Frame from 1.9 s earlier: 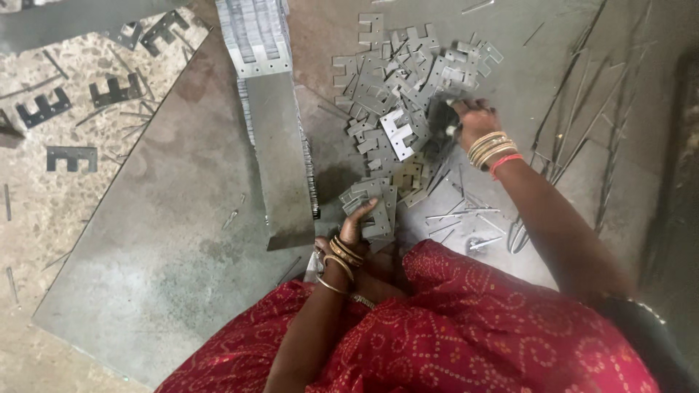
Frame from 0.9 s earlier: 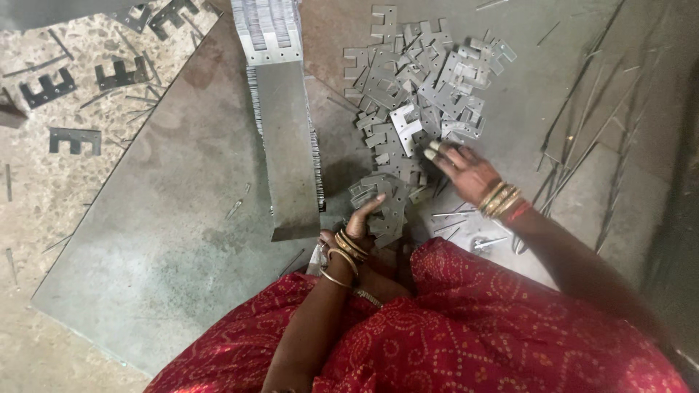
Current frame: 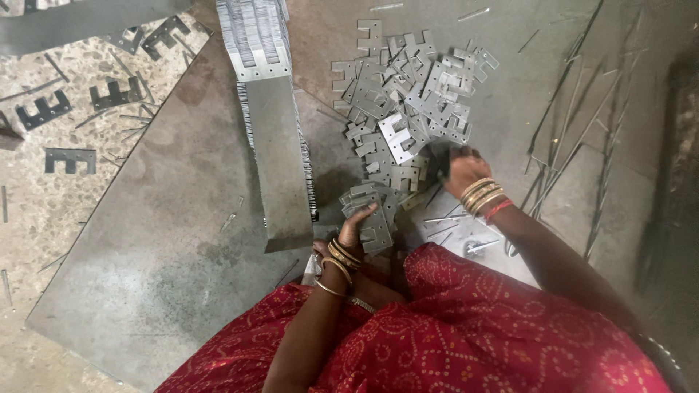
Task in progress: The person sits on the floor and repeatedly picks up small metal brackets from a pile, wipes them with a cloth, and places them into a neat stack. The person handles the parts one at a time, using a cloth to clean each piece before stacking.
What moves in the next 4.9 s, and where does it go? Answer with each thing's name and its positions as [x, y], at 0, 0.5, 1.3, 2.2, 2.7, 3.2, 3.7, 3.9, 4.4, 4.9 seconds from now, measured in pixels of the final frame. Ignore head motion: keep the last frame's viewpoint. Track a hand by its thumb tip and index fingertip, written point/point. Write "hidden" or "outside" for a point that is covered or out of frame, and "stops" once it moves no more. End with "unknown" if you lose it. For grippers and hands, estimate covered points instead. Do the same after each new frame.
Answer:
shiny E-shaped metal plate: [396, 138] [396, 138] [411, 165] hidden hidden hidden hidden hidden hidden hidden
E-shaped metal plate: [439, 159] [394, 209] hidden hidden hidden hidden hidden hidden hidden hidden
left hand: [371, 205]/[380, 202] [358, 200]/[379, 199] [355, 200]/[379, 202] [359, 202]/[370, 197] [348, 202]/[362, 196] [345, 199]/[365, 194] stops
right hand: [443, 178]/[456, 156] [427, 197]/[419, 177] [436, 188]/[434, 161] [453, 178]/[443, 159] [403, 188]/[391, 181] [428, 182]/[418, 169] [414, 189]/[401, 167] [424, 197]/[422, 180] [423, 153]/[408, 131] [426, 175]/[421, 162]

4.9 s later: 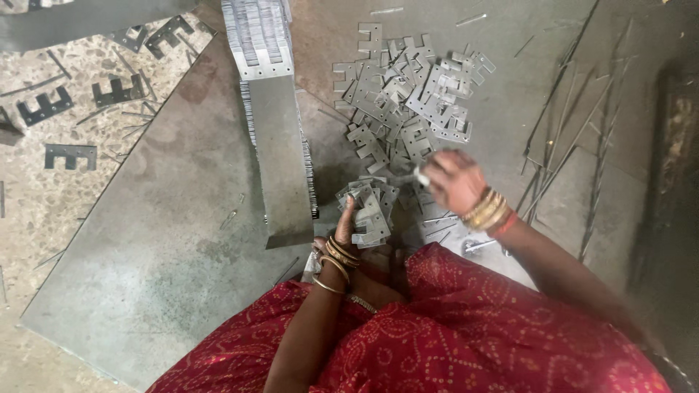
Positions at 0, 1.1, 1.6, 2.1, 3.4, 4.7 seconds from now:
bunch of E-shaped metal plates: [368, 212] [373, 212] [373, 213] [368, 211] [327, 210] [290, 176]
E-shaped metal plate: hidden [419, 171] [418, 181] [395, 211] hidden hidden
left hand: [348, 195]/[369, 193] [356, 202]/[372, 195] [354, 200]/[370, 193] [355, 198]/[376, 193] [307, 199]/[328, 189] [256, 162]/[248, 161]
right hand: [426, 174]/[421, 161] [425, 180]/[425, 158] [424, 185]/[425, 169] [409, 210]/[406, 199] [359, 209]/[336, 212] [288, 188]/[282, 149]

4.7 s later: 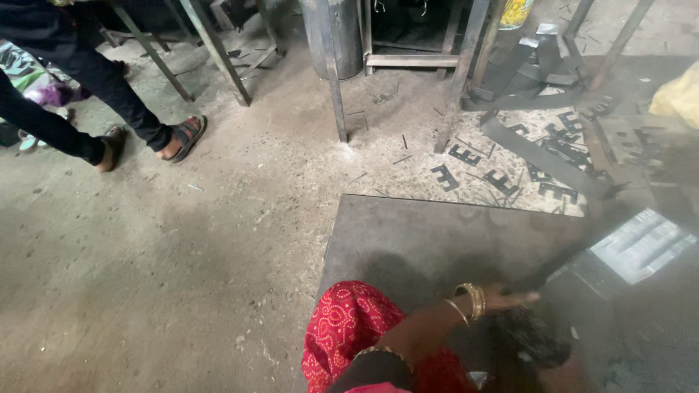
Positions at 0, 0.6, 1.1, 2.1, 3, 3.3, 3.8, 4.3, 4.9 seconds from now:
bunch of E-shaped metal plates: [532, 333] [523, 332] [516, 339] [604, 281] [598, 280] [596, 280] [598, 283] [603, 285] [603, 287]
left hand: [533, 300]/[517, 291] [530, 309]/[528, 306] [514, 297]/[534, 322] [570, 291]/[613, 268] [568, 289]/[619, 264] [565, 290]/[619, 258] [566, 293]/[620, 257] [573, 295]/[625, 258] [564, 291]/[618, 260]
right hand: [524, 336]/[556, 317] [521, 351]/[555, 322] [509, 354]/[563, 339] outside outside outside outside outside outside

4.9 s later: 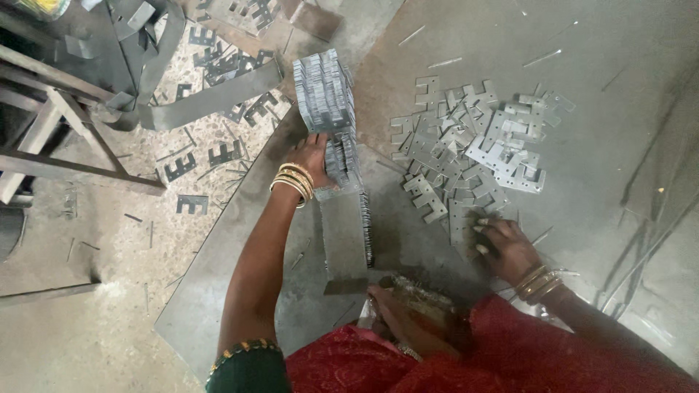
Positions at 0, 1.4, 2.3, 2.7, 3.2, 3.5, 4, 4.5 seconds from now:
bunch of E-shaped metal plates: hidden hidden hidden [426, 204] [430, 226] [418, 225] [419, 230] [409, 241]
E-shaped metal plate: hidden hidden [508, 197] [475, 207] hidden hidden hidden hidden
left hand: [333, 193]/[324, 135] [445, 148]/[420, 134] [472, 191]/[460, 190] [417, 201]/[427, 200] [417, 215]/[417, 214] [405, 217]/[404, 212] [388, 219]/[412, 218] [388, 231]/[410, 228]
right hand: [480, 251]/[478, 228] [505, 141]/[523, 98] [506, 233]/[502, 214] [504, 210]/[498, 188] [506, 203]/[485, 194] [461, 209]/[450, 183] [472, 205]/[437, 194] [462, 164]/[442, 156]

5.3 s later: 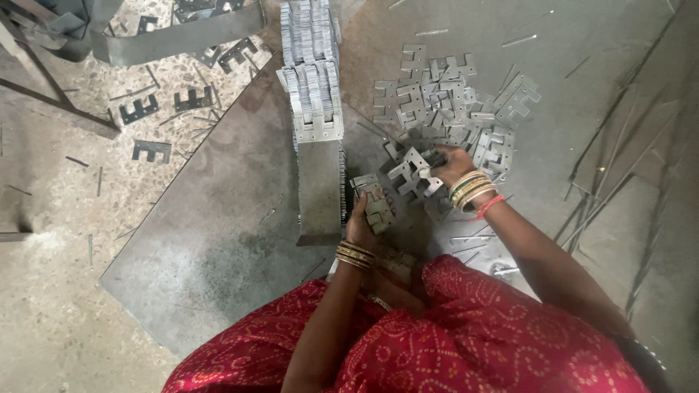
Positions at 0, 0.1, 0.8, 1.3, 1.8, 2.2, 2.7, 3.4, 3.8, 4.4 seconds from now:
bunch of E-shaped metal plates: [374, 202] [373, 201] [378, 207] [378, 211] [388, 210] [390, 215] stops
E-shaped metal plate: hidden hidden hidden hidden hidden hidden hidden [479, 137] [449, 179] hidden
left hand: [362, 192]/[375, 187] [365, 192]/[374, 186] [354, 191]/[384, 192] [348, 193]/[384, 193] [357, 191]/[386, 193] [355, 193]/[393, 202] [367, 192]/[401, 200] [377, 195]/[404, 207] [384, 198]/[394, 199] [367, 191]/[393, 201]
right hand: [426, 170]/[428, 152] [429, 171]/[432, 156] [417, 181]/[418, 162] [430, 157]/[424, 133] [430, 191]/[425, 176] [500, 150]/[531, 139] [502, 166]/[509, 159] [508, 154]/[493, 144] [465, 181]/[461, 172] [465, 185]/[452, 170]

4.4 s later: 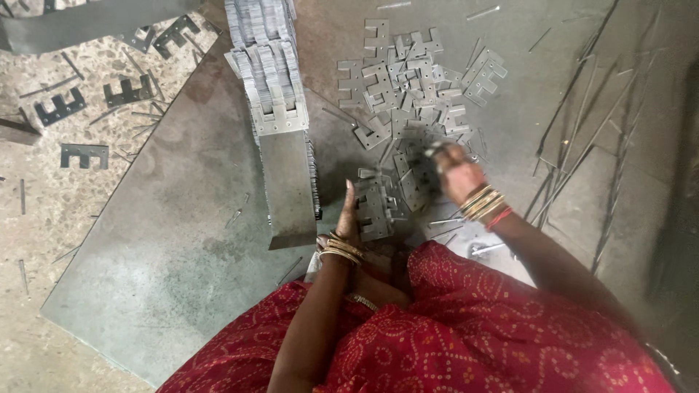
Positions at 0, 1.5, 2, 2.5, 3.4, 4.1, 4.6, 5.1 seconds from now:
E-shaped metal plate: hidden hidden hidden hidden hidden [417, 185] [377, 193] hidden
left hand: [346, 184]/[372, 190] [351, 184]/[380, 190] [350, 182]/[374, 190] [337, 180]/[376, 185] [337, 182]/[367, 185] [341, 183]/[369, 186] [347, 180]/[379, 186] [360, 189]/[374, 188]
right hand: [444, 168]/[430, 154] [429, 164]/[443, 135] [436, 174]/[452, 148] [419, 196]/[398, 183] [426, 184]/[424, 189] [426, 189]/[435, 164] [405, 189]/[388, 183] [419, 202]/[414, 171]

